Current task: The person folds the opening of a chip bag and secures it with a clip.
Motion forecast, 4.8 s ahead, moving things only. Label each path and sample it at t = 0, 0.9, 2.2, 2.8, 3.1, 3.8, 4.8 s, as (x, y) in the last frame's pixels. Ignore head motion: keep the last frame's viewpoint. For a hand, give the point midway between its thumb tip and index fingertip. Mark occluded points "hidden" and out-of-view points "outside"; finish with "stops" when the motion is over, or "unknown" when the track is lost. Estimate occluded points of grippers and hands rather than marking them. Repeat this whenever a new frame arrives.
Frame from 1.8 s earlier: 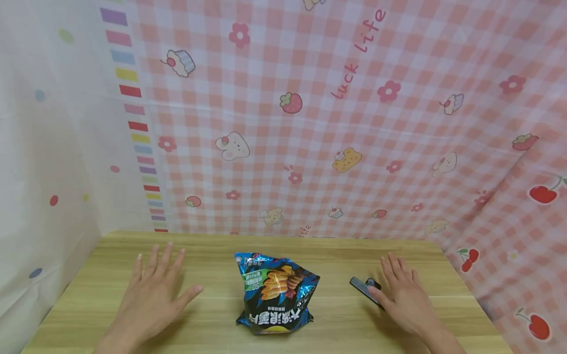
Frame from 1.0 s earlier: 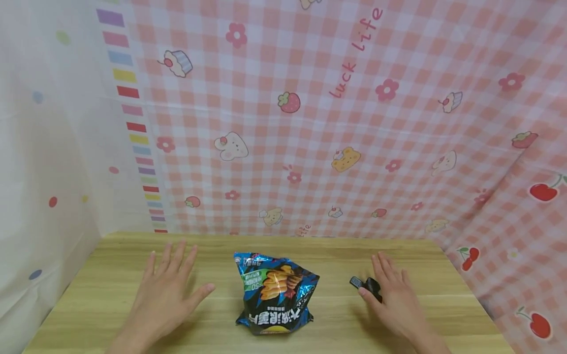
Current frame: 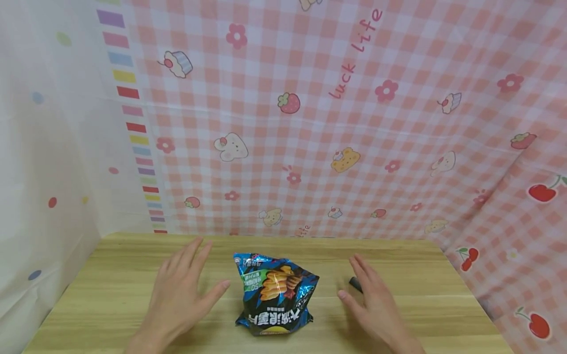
left hand: (222, 258) (242, 255) (283, 258) (285, 259) (286, 259) (283, 259) (280, 263)
right hand: (340, 268) (323, 272) (307, 275) (307, 275) (308, 276) (309, 278) (311, 274)

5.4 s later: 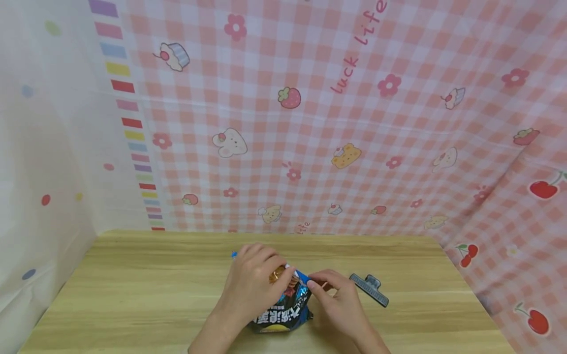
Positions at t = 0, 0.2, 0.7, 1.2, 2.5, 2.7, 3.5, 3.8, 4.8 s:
left hand: (288, 262) (286, 260) (282, 258) stops
right hand: (305, 275) (304, 276) (302, 278) (304, 279) (306, 276) (310, 274) (346, 270) (352, 271) (359, 281)

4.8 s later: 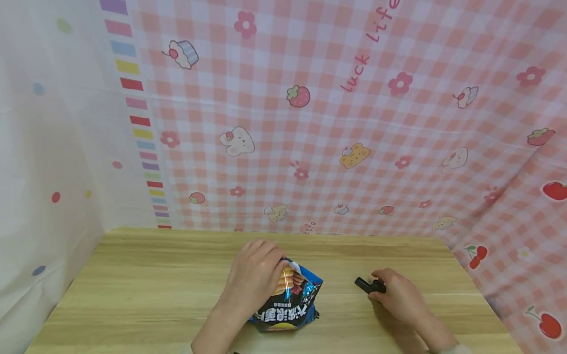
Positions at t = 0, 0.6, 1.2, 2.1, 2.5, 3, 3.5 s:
black bag clip: (374, 288) (365, 279) (353, 274) (325, 272) (317, 273) (308, 270) (302, 266)
right hand: (365, 282) (358, 273) (350, 264) (326, 267) (318, 268) (310, 264) (306, 262)

